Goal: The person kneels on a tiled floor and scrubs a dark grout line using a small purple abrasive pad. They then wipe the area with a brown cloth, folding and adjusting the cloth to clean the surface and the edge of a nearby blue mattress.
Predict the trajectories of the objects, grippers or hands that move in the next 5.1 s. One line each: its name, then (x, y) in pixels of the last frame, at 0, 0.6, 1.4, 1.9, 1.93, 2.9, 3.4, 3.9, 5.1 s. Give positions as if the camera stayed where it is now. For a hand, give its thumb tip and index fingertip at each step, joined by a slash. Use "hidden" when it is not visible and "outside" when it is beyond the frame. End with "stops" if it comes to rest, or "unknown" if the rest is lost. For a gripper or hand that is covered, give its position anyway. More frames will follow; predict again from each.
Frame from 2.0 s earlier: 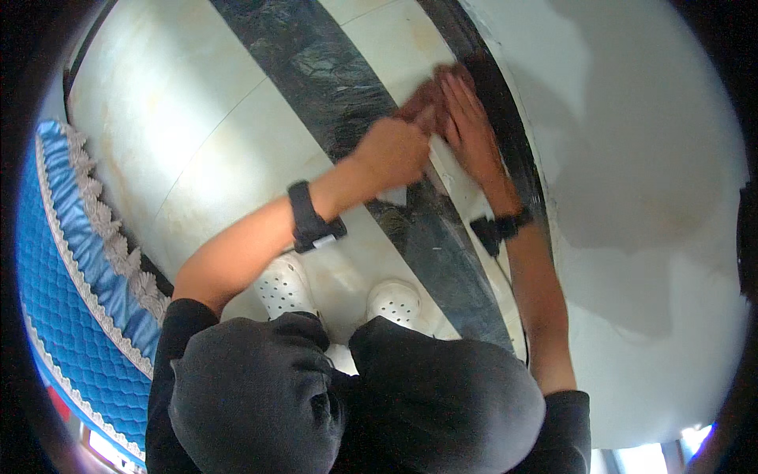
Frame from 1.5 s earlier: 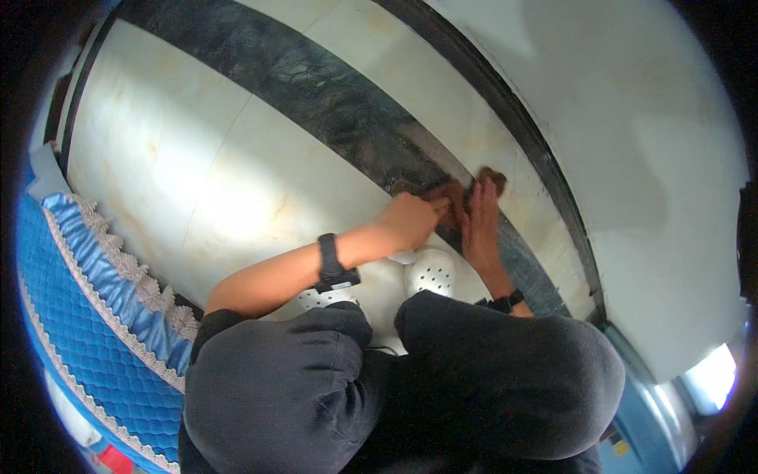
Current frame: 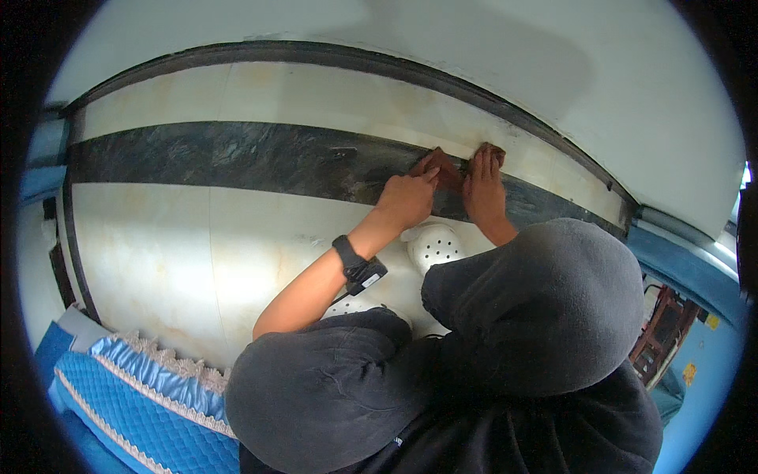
brown cloth: (462, 168) (258, 215) (406, 153) (334, 206) (316, 212) (287, 81) (416, 163) (314, 101) (318, 348)
crumpled white wipe: (410, 232) (309, 278) (392, 254) (367, 210) (365, 207) (318, 124) (309, 128) (301, 132) hidden
left hand: (421, 197)/(431, 175) (285, 254)/(283, 235) (398, 217)/(400, 178) (312, 234)/(305, 219) (296, 235)/(287, 219) (296, 86)/(289, 88) (407, 189)/(405, 181) (318, 100)/(293, 80) (336, 345)/(327, 357)
right hand: (465, 175)/(472, 151) (256, 211)/(228, 201) (408, 131)/(397, 104) (366, 211)/(346, 181) (355, 215)/(331, 187) (319, 131)/(311, 93) (433, 189)/(436, 155) (350, 146)/(342, 111) (331, 351)/(309, 351)

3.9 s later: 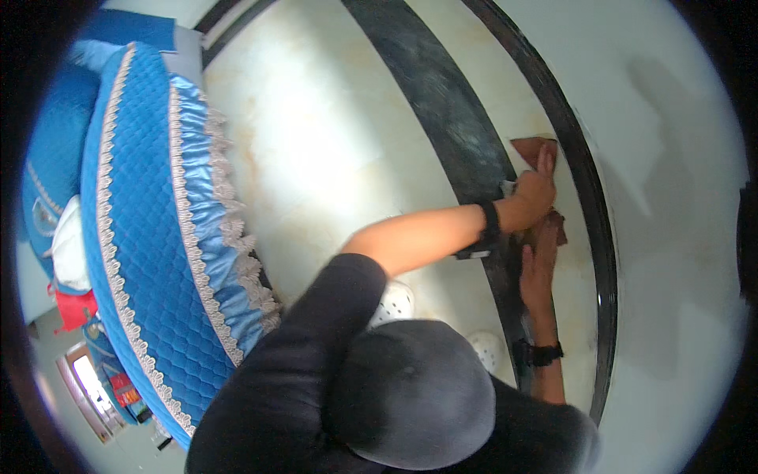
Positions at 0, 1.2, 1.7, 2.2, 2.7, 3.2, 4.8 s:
brown cloth: (544, 190) (321, 301) (319, 295) (358, 259) (558, 287) (476, 179) (337, 194)
crumpled white wipe: (509, 190) hidden hidden hidden (514, 285) (463, 215) hidden
left hand: (542, 189)/(548, 159) (330, 314)/(312, 310) (317, 294)/(302, 290) (360, 238)/(343, 213) (542, 291)/(559, 269) (475, 161)/(464, 131) (324, 164)/(314, 143)
right hand: (528, 244)/(549, 220) (332, 318)/(316, 297) (331, 315)/(315, 295) (375, 301)/(375, 271) (532, 331)/(547, 312) (474, 251)/(488, 220) (371, 253)/(367, 220)

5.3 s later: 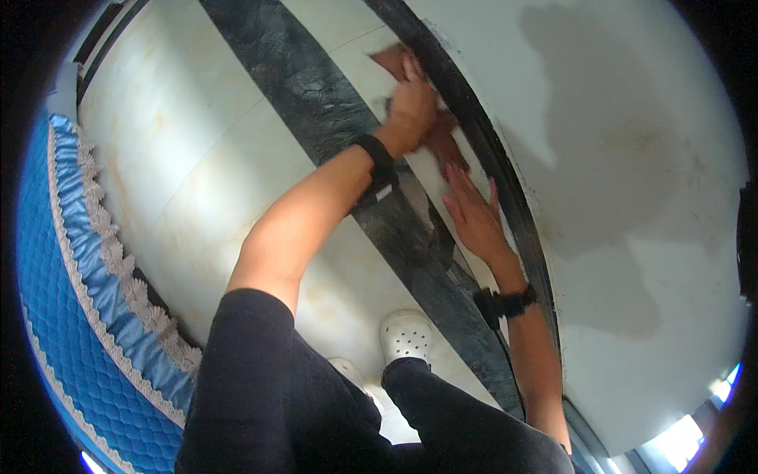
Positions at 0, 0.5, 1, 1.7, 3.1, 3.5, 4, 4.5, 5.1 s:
brown cloth: (431, 121) (398, 174) (208, 263) (268, 349) (279, 347) (289, 324) (262, 352) (348, 229) (422, 295)
crumpled white wipe: (385, 110) (288, 222) (229, 313) (289, 371) (297, 370) (287, 369) (276, 367) hidden hidden
left hand: (437, 107)/(431, 91) (382, 162)/(382, 154) (197, 287)/(178, 270) (250, 343)/(231, 338) (260, 333)/(238, 324) (283, 323)/(265, 307) (237, 339)/(217, 342) (340, 233)/(336, 235) (408, 335)/(412, 320)
right hand: (446, 200)/(453, 168) (423, 230)/(419, 200) (254, 269)/(238, 250) (314, 353)/(299, 340) (330, 365)/(314, 351) unknown

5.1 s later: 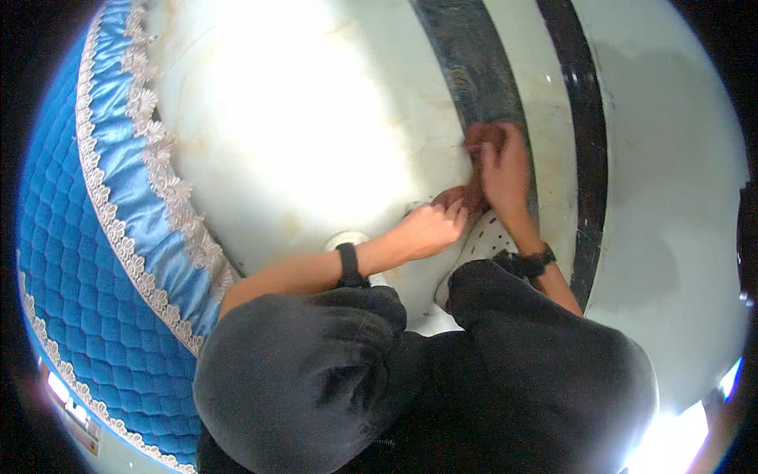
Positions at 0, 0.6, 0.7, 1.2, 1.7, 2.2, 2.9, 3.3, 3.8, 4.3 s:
brown cloth: (476, 175) (355, 145) (356, 107) (473, 31) (517, 80) (519, 194) (518, 110) (510, 106) (495, 82) (394, 6)
crumpled white wipe: hidden (389, 233) (377, 214) (339, 41) hidden hidden (398, 129) (399, 134) (354, 96) (315, 66)
left hand: (447, 227)/(456, 209) (392, 189)/(399, 172) (380, 167)/(392, 150) (404, 10)/(436, 7) (479, 111)/(509, 100) (469, 188)/(500, 194) (457, 107)/(486, 99) (459, 114)/(492, 100) (484, 67)/(486, 52) (339, 20)/(339, 10)
right hand: (488, 144)/(500, 128) (335, 145)/(315, 113) (336, 99)/(323, 69) outside (527, 75)/(539, 51) (528, 200)/(549, 179) (534, 121)/(558, 100) (529, 118)/(552, 103) (491, 105)/(521, 89) (414, 49)/(425, 22)

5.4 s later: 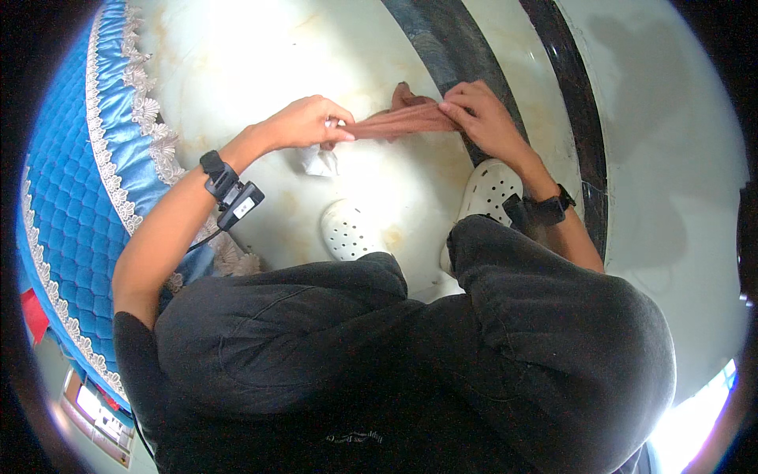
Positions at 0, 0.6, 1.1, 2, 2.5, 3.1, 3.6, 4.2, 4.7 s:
brown cloth: (400, 118) (409, 108) (405, 113) (414, 81) (428, 63) (429, 70) (400, 64) (418, 71) (435, 70)
crumpled white wipe: (317, 159) (309, 155) (306, 151) (355, 113) (374, 110) (341, 90) (341, 104) (362, 81) (358, 89)
left hand: (350, 139)/(352, 131) (350, 142)/(354, 127) (331, 138)/(327, 129) (393, 64)/(385, 70) (417, 71)/(403, 69) (398, 33)/(372, 56) (378, 41)/(373, 45) (382, 30)/(393, 43) (369, 40)/(370, 61)
right hand: (444, 106)/(445, 105) (438, 116)/(446, 104) (439, 89)/(440, 86) (488, 53)/(491, 46) (440, 63)/(438, 66) (494, 80)/(491, 80) (466, 91)/(465, 73) (439, 57)/(433, 50) (450, 32)/(443, 34)

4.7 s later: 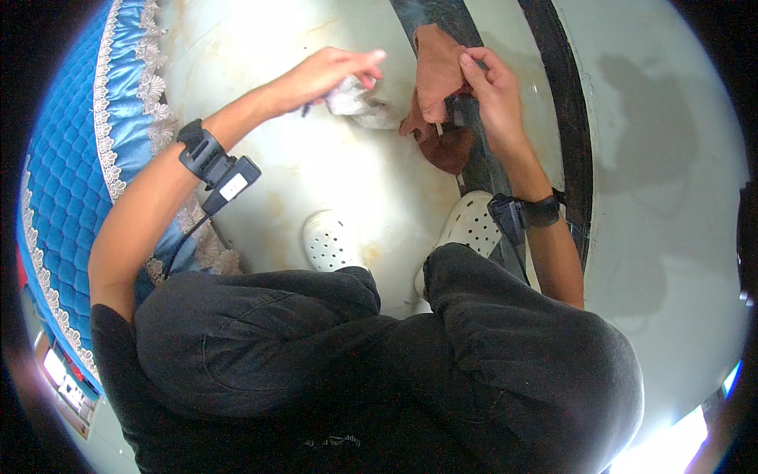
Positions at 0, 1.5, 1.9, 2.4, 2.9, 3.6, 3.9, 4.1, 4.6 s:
brown cloth: (438, 95) (482, 57) (511, 78) (486, 85) (476, 70) (306, 112) (309, 174) (323, 103) (479, 4)
crumpled white wipe: (359, 103) (358, 85) (349, 92) (362, 74) (378, 176) (252, 113) (274, 142) (282, 100) hidden
left hand: (378, 55)/(375, 76) (437, 20)/(425, 13) (412, 35)/(412, 33) (339, 107)/(348, 76) (387, 145)/(402, 136) (287, 74)/(278, 76) (303, 110)/(287, 115) (307, 59)/(302, 57) (466, 1)/outside
right hand: (459, 58)/(452, 59) (552, 59)/(536, 37) (556, 34)/(556, 27) (471, 93)/(489, 63) (478, 73)/(473, 44) (287, 126)/(270, 99) (304, 197)/(280, 179) (310, 114)/(297, 102) outside

